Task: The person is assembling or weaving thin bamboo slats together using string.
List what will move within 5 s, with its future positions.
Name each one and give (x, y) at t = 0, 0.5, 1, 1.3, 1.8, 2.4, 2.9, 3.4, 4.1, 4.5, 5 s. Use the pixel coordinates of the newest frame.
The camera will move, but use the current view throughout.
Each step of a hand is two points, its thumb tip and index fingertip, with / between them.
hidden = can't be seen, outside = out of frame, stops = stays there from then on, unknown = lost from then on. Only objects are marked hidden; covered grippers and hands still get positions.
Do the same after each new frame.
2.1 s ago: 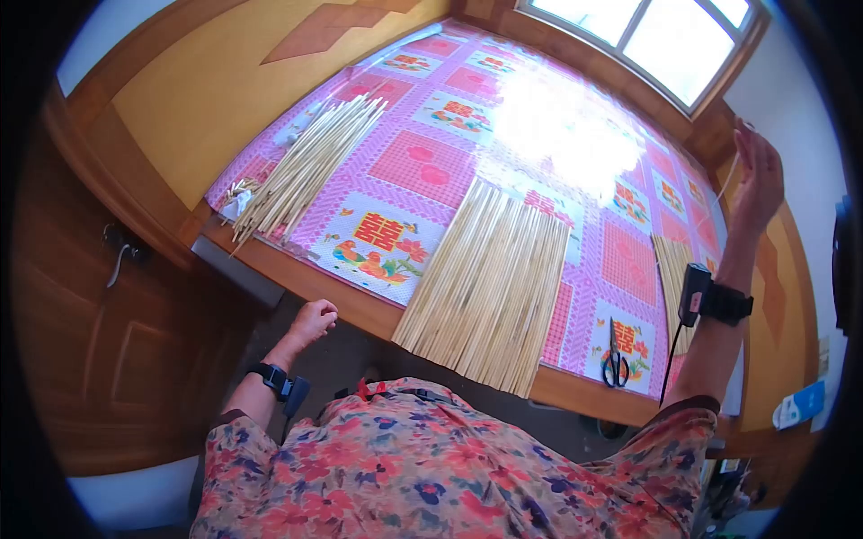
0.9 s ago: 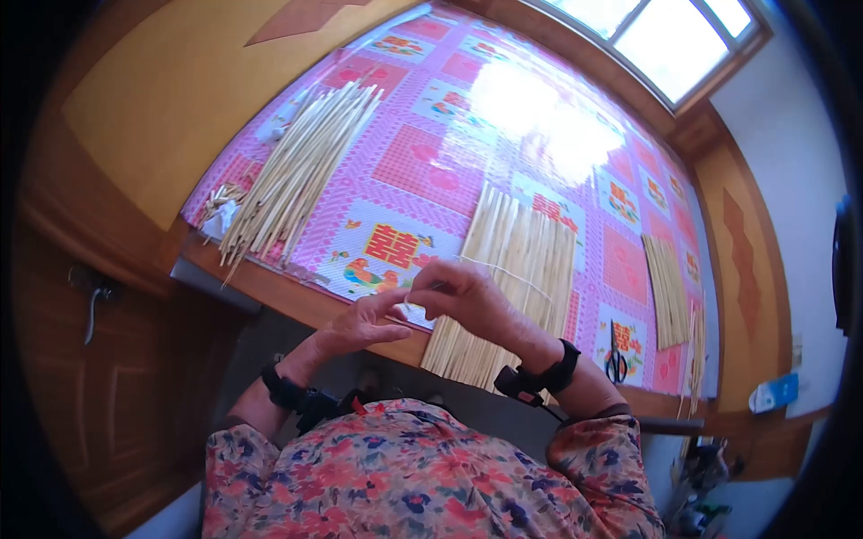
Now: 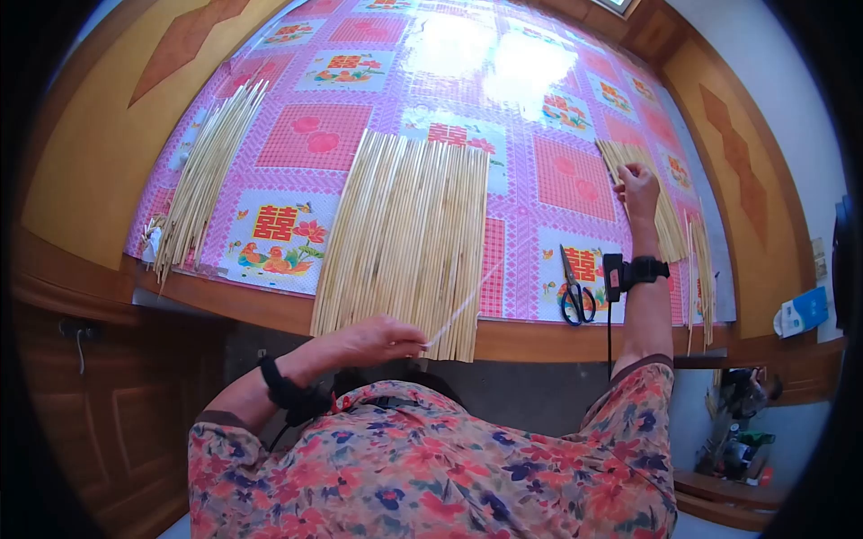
white string: (491, 274) (482, 331) stops
left hand: (414, 344)/(419, 341) (404, 334)/(411, 321) (330, 300)/(330, 280) (366, 261)/(367, 235) (359, 261)/(358, 233) (353, 259)/(353, 231) (356, 294)/(355, 262) (343, 293)/(342, 271) (248, 310)/(250, 300) (189, 295)/(189, 285) (216, 307)/(219, 300)
right hand: (617, 162)/(619, 168) (535, 193)/(537, 194) (532, 207)/(535, 200) (466, 237)/(476, 214) (435, 250)/(447, 223) unknown

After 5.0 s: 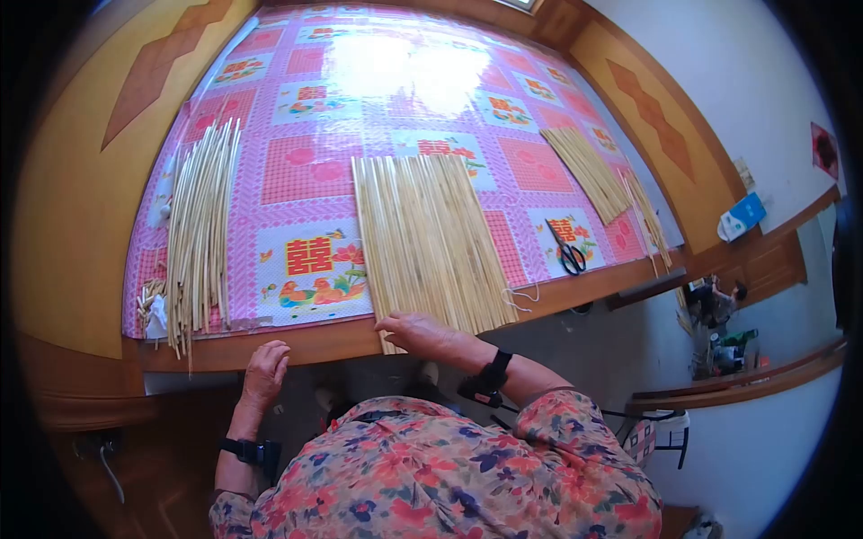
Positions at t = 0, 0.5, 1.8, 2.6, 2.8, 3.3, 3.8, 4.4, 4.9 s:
bundle of loose bamboo sticks: (198, 229) (198, 229) (200, 226) (205, 226) (209, 232) (212, 229) (216, 219) (227, 225) (229, 224)
left hand: (285, 356)/(286, 346) (423, 342)/(425, 334) (182, 299)/(173, 281) (219, 296)/(209, 273) (225, 291)/(217, 273) (175, 266)/(168, 265) (183, 262)/(167, 248) (195, 256)/(186, 241) (210, 233)/(211, 238)
right hand: (389, 336)/(382, 326) (516, 324)/(508, 316) (249, 285)/(249, 278) (233, 240)/(237, 231) (238, 238)/(243, 225) (234, 230)/(232, 211) (207, 242)/(204, 233) (241, 227)/(243, 223) (225, 234)/(235, 234)

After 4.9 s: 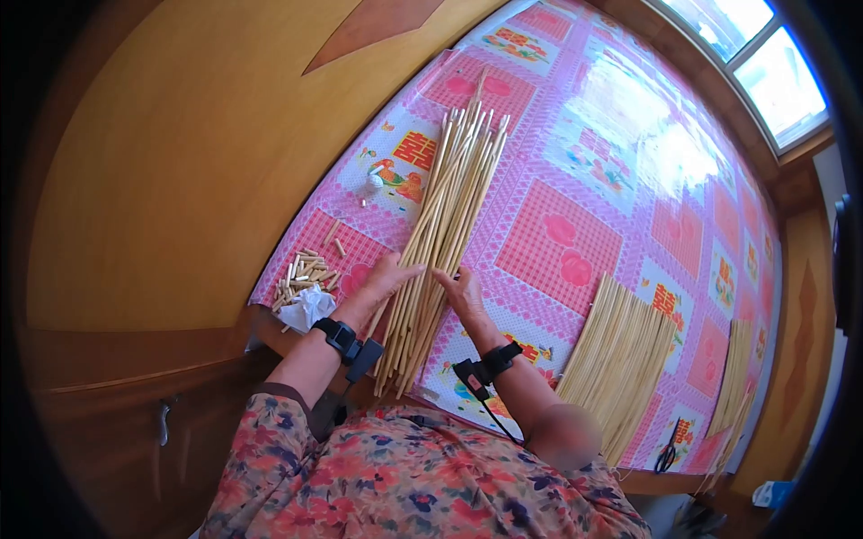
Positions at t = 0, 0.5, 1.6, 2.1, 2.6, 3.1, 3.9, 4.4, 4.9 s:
bundle of loose bamboo sticks: (438, 236) (449, 225) (422, 207) (419, 217) (417, 231) (413, 231) (417, 224) (408, 235) (408, 235)
left hand: (422, 263)/(417, 259) (430, 265)/(429, 244) (367, 239)/(368, 224) (379, 239)/(387, 220) (428, 282)/(428, 270) (421, 277)/(424, 263) (412, 242)/(409, 240) (387, 262)/(392, 262) (323, 281)/(327, 280)
right hand: (437, 268)/(445, 266) (438, 264)/(425, 256) (425, 259)/(425, 251) (428, 272)/(437, 261) (447, 290)/(460, 272) (457, 289)/(466, 275) (459, 289)/(463, 278) (454, 278)/(460, 267) (436, 260)/(441, 248)

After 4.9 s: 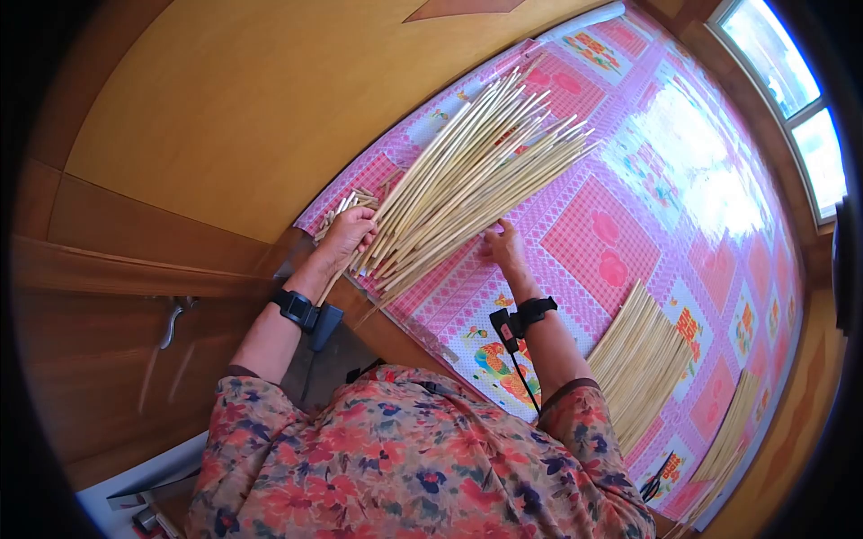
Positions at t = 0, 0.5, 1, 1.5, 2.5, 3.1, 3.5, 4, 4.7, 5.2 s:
bundle of loose bamboo sticks: (456, 186) (456, 186) (456, 186) (469, 186) (506, 191) (488, 198) (482, 197) (492, 186) (487, 191) (484, 192)
short thin bamboo piece: hidden hidden (534, 274) (543, 256) hidden hidden hidden hidden hidden hidden
left hand: (375, 217)/(380, 218) (442, 256)/(440, 264) (468, 295)/(463, 295) (419, 179)/(402, 158) (467, 229)/(478, 198) (441, 206)/(450, 191) (432, 196)/(437, 184) (431, 201)/(441, 176) (439, 213)/(450, 196) (448, 237)/(462, 223)
right hand: (486, 227)/(492, 218) (508, 250)/(509, 242) (523, 287)/(522, 270) (556, 289)/(558, 284) (513, 217)/(501, 220) (521, 226)/(510, 226) (515, 231)/(518, 231) (508, 208)/(507, 197) (505, 193)/(517, 197) (504, 193)/(511, 199)

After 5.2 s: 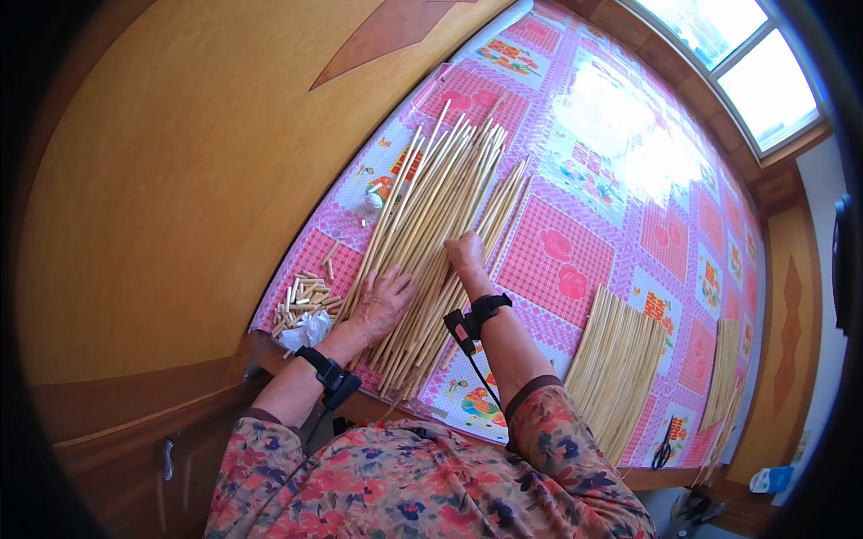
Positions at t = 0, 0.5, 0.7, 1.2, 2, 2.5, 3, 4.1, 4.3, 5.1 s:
pair of long bamboo sticks: (458, 243) (491, 276) (506, 328) (521, 400) (508, 401) (508, 423) (494, 414) (480, 419) (478, 417) (486, 402)
left hand: (404, 303)/(414, 285) (439, 313)/(440, 309) (468, 352)/(465, 362) (453, 419)/(446, 426) (476, 404)/(478, 402) (483, 424)/(504, 417) (431, 375)/(446, 367) (455, 386)/(478, 371) (453, 379)/(472, 378) (441, 367)/(458, 367)
right hand: (448, 240)/(456, 242) (477, 283)/(476, 286) (496, 332)/(490, 327) (599, 368)/(588, 364) (588, 398)/(581, 402) (527, 430)/(530, 415) (515, 428)/(517, 414) (509, 430)/(486, 432) (508, 427)/(487, 433) (491, 413)/(499, 393)

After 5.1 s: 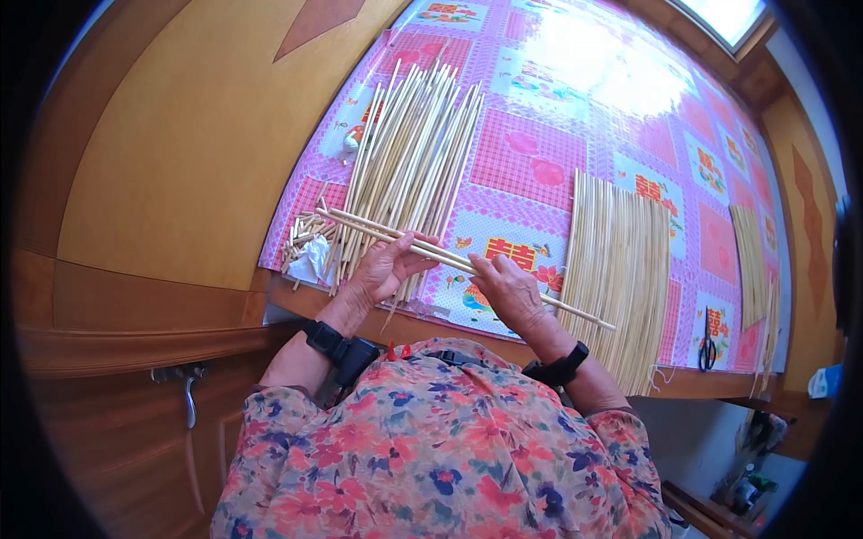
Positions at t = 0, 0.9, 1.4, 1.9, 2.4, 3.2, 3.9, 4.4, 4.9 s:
pair of long bamboo sticks: (464, 265) (588, 338) (593, 368) (604, 374) (609, 377) (600, 376) (604, 380) (604, 385) (611, 387)
left hand: (407, 230)/(428, 234) (463, 309)/(467, 311) (503, 333)/(522, 318) (513, 360)/(531, 344) (518, 368)/(529, 350) (506, 380)/(520, 356) (502, 386)/(517, 361) (497, 386)/(517, 366) (534, 370)/(545, 348)
right hand: (475, 280)/(476, 256) (595, 347)/(598, 335) (602, 375)/(604, 363) unknown

